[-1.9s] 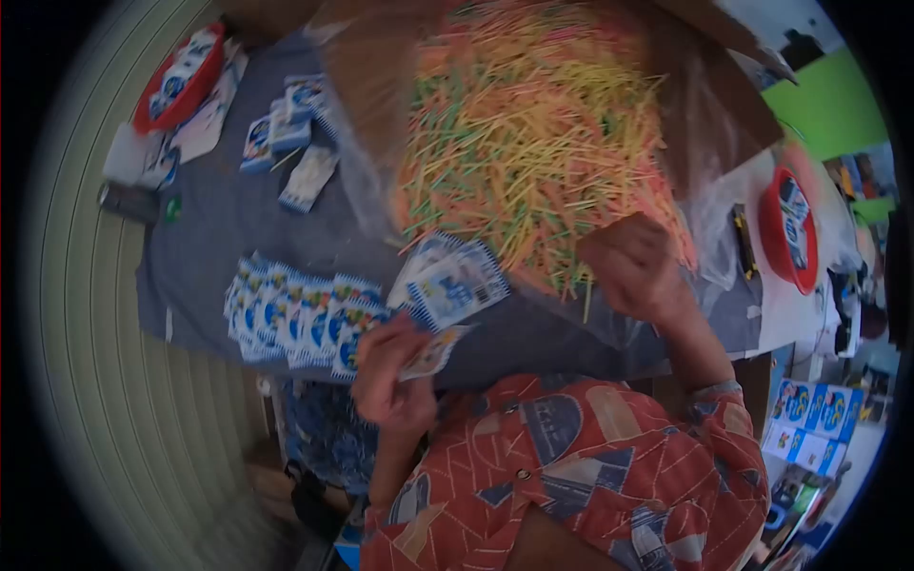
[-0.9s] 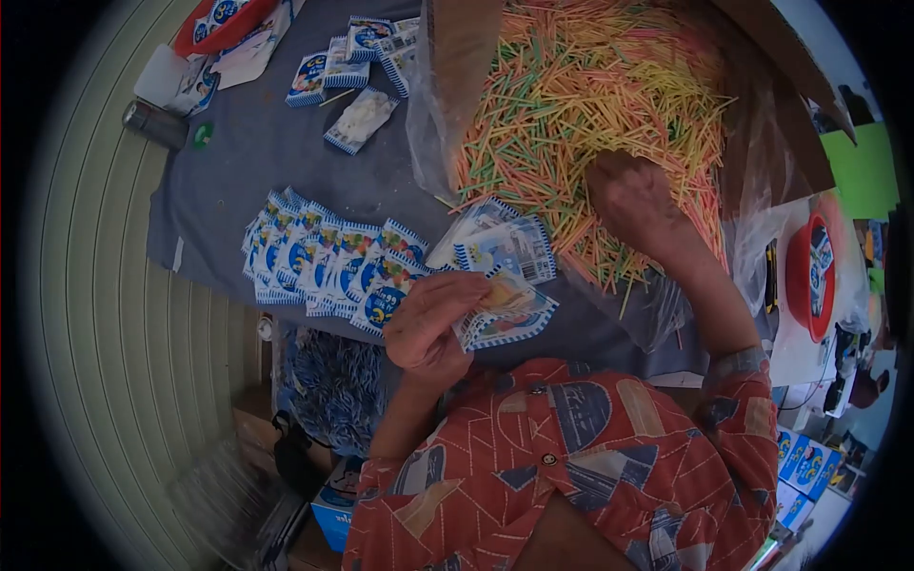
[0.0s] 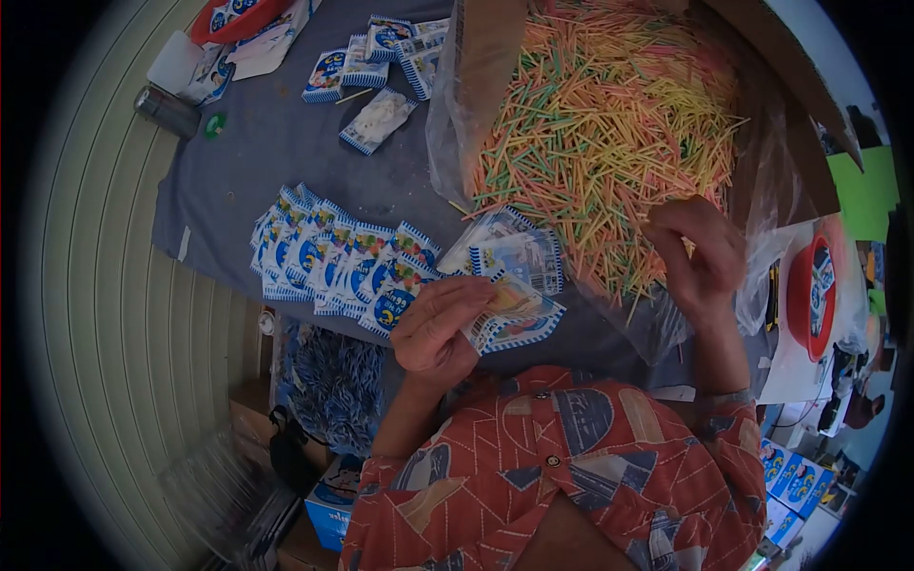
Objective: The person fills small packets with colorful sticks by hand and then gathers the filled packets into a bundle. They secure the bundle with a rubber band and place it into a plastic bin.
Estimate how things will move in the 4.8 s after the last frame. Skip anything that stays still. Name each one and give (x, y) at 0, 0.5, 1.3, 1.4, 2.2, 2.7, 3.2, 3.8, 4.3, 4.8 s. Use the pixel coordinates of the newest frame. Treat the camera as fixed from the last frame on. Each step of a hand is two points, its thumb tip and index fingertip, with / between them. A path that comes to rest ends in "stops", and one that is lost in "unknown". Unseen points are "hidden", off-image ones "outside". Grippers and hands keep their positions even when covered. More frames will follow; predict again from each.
blue and white packet: (514, 311) (507, 305) (509, 303) (515, 301) (461, 306) (399, 297) stops
blue and white packet: (517, 263) (517, 263) (517, 263) (517, 263) (517, 263) (517, 263) (532, 255) (531, 252) (526, 253) (524, 240)
few colorful sticks: (650, 231) (613, 338) (539, 313) (544, 302) hidden hidden hidden hidden hidden hidden
bunch of colorful sticks: hidden hidden hidden hidden hidden hidden hidden (696, 106) (694, 149) (675, 224)
left hand: (469, 308)/(483, 293) (464, 318)/(484, 298) (483, 317)/(501, 293) (483, 317)/(501, 293) (449, 328)/(439, 294) (467, 293)/(466, 256) (528, 294)/(535, 268) (531, 289)/(534, 274) (514, 276)/(519, 265) (543, 259)/(533, 244)
right hand: (654, 239)/(657, 226) (624, 360)/(658, 356) (563, 324)/(566, 323) (568, 316)/(569, 310) (511, 332)/(511, 312) (707, 100)/(703, 91) (714, 48)/(712, 30) (667, 99)/(666, 87) (688, 130)/(646, 132) (653, 195)/(594, 176)

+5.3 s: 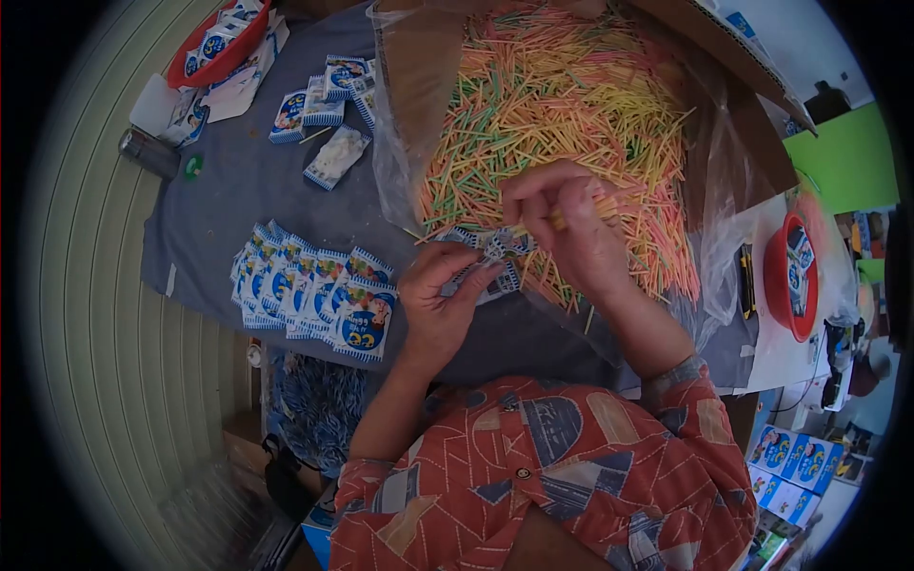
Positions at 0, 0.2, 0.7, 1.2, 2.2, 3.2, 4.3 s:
blue and white packet: (487, 256) (487, 251) (502, 248) (484, 244) (361, 314) stops
blue and white packet: (500, 281) (500, 281) (500, 281) (500, 281) (478, 271) (460, 261) (511, 235)
bunch of colorful sticks: (588, 203) (557, 211) (535, 204) hidden hidden hidden hidden
bunch of colorful sticks: hidden hidden hidden hidden hidden (615, 112) (615, 193)
left hand: (492, 272)/(480, 259) (494, 269)/(482, 255) (497, 267)/(489, 248) (468, 273)/(462, 247) (472, 307)/(468, 281) (466, 295)/(468, 284) (511, 251)/(501, 245)
right hand: (588, 178)/(517, 190) (541, 196)/(483, 203) (512, 162)/(473, 236) (489, 251)/(443, 186) (628, 72)/(627, 56) (597, 121)/(602, 100) (577, 182)/(512, 189)

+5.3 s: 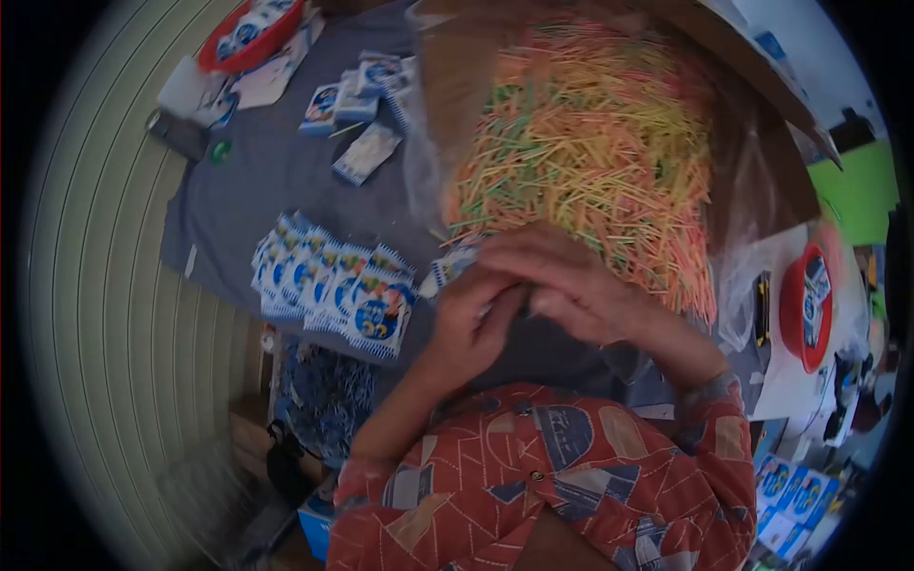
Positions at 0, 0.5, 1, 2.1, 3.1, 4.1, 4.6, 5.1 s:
blue and white packet: (434, 279) (391, 294) (385, 312) (385, 312) (385, 312) hidden hidden hidden
blue and white packet: hidden (484, 276) (487, 269) (484, 267) (530, 257) (405, 306) (390, 311) (390, 311)
bunch of colorful sticks: hidden hidden hidden (650, 135) (620, 228) hidden hidden hidden
left hand: (508, 290)/(514, 274) (399, 292)/(385, 274) (490, 309)/(489, 293) (473, 294)/(472, 287) (516, 278)/(509, 266) (411, 322)/(403, 300) (463, 317)/(463, 281) (491, 305)/(487, 279)
right hand: (523, 290)/(493, 250) (664, 129)/(664, 103) (639, 85)/(631, 67) (630, 123)/(613, 130) (601, 216)/(531, 222) (625, 173)/(618, 141) (676, 100)/(676, 86) (673, 104)/(673, 92)

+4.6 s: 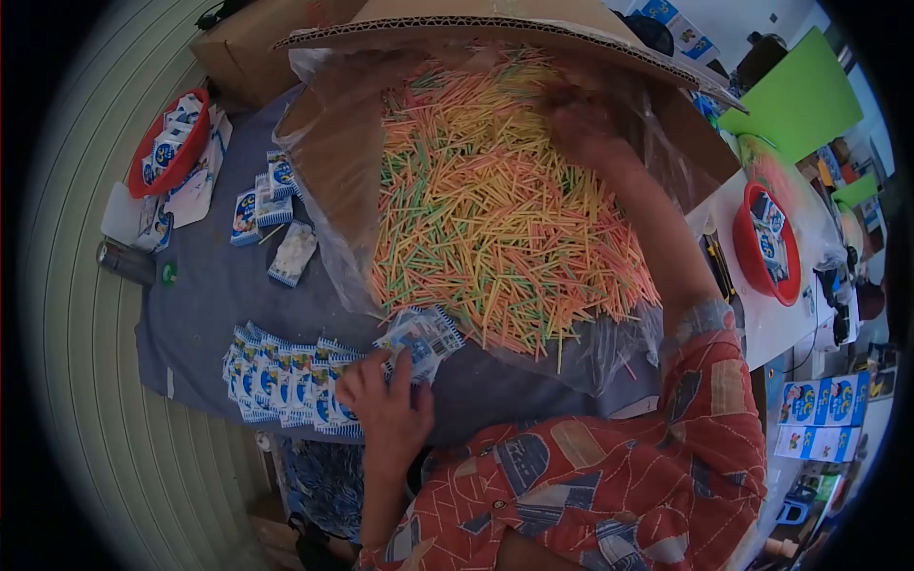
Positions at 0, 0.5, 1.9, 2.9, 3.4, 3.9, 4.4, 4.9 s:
blue and white packet: (423, 340) (426, 332) (419, 334) (467, 298) (451, 322) (434, 331) (425, 339) (471, 311)
bunch of colorful sticks: hidden hidden (525, 178) (557, 163) (515, 170) (482, 152) (485, 148) (559, 137)
left hand: (414, 386)/(402, 355) (438, 367)/(426, 345) (415, 364)/(414, 351) (454, 327)/(445, 318) (441, 349)/(431, 344) (426, 360)/(416, 354) (421, 367)/(409, 362) (460, 340)/(449, 334)
right hand: (568, 106)/(565, 92) (568, 110)/(565, 98) (516, 188)/(508, 188) (537, 180)/(532, 170) (517, 173)/(509, 158) (505, 148)/(504, 137) (508, 148)/(502, 135) (522, 130)/(508, 138)

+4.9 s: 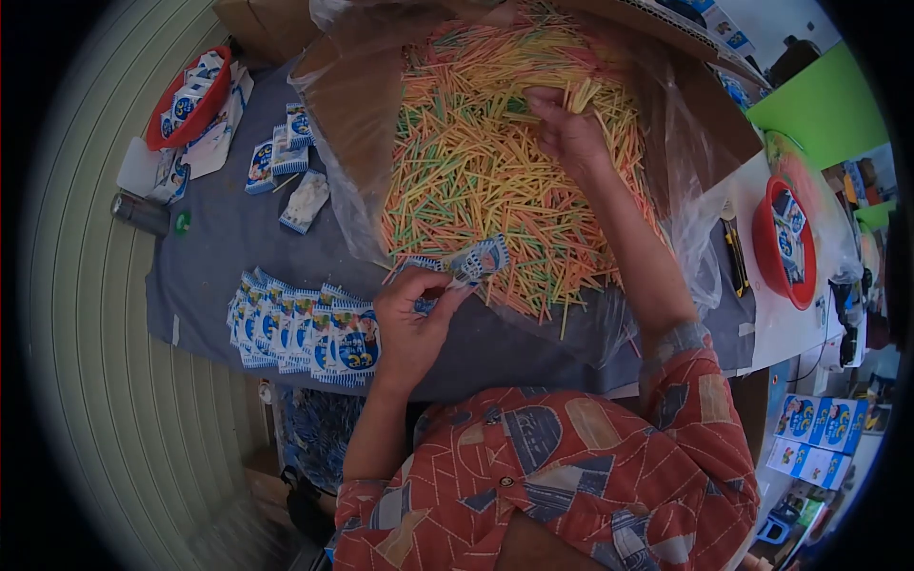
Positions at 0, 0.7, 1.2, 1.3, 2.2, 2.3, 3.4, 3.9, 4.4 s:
blue and white packet: (476, 263) (471, 214) (481, 206) (483, 208) (504, 147) (502, 132) (424, 333) (353, 344) (353, 344)
bunch of colorful sticks: (578, 98) (561, 148) (525, 147) (533, 142) (541, 104) (544, 92) hidden hidden hidden
left hand: (461, 291)/(451, 284) (474, 246)/(466, 232) (477, 234)/(470, 221) (478, 232)/(472, 219) (494, 168)/(492, 155) (497, 150)/(495, 138) (428, 340)/(419, 324) (427, 316)/(412, 282) (432, 309)/(431, 294)
right hand: (541, 89)/(527, 96) (508, 133)/(458, 165) (476, 140)/(451, 178) (476, 137)/(447, 175) (491, 91)/(462, 127) (498, 73)/(469, 94) (461, 295)/(436, 281) (595, 75)/(597, 76) (581, 66)/(576, 56)

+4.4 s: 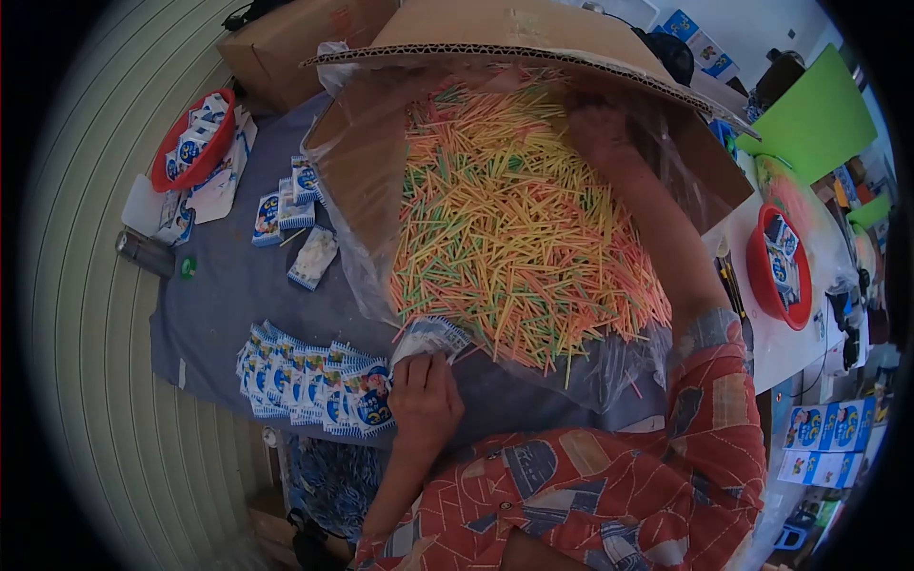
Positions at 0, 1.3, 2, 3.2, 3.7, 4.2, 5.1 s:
blue and white packet: (431, 341) (437, 350) (463, 322) (442, 334) (476, 317) (490, 259) (515, 231)
bunch of colorful sticks: hidden hidden (529, 295) (548, 327) (510, 272) (506, 224) hidden
left hand: (443, 367)/(441, 353) (424, 370)/(429, 358) (472, 337)/(459, 330) (479, 317)/(469, 303) (486, 325)/(479, 310) (496, 270)/(492, 252) (510, 233)/(514, 217)
right hand: (577, 118)/(571, 107) (536, 197)/(543, 179) (484, 311)/(438, 305) (517, 351)/(452, 319) (484, 285)/(451, 301) (474, 226)/(453, 245) (497, 202)/(461, 181)

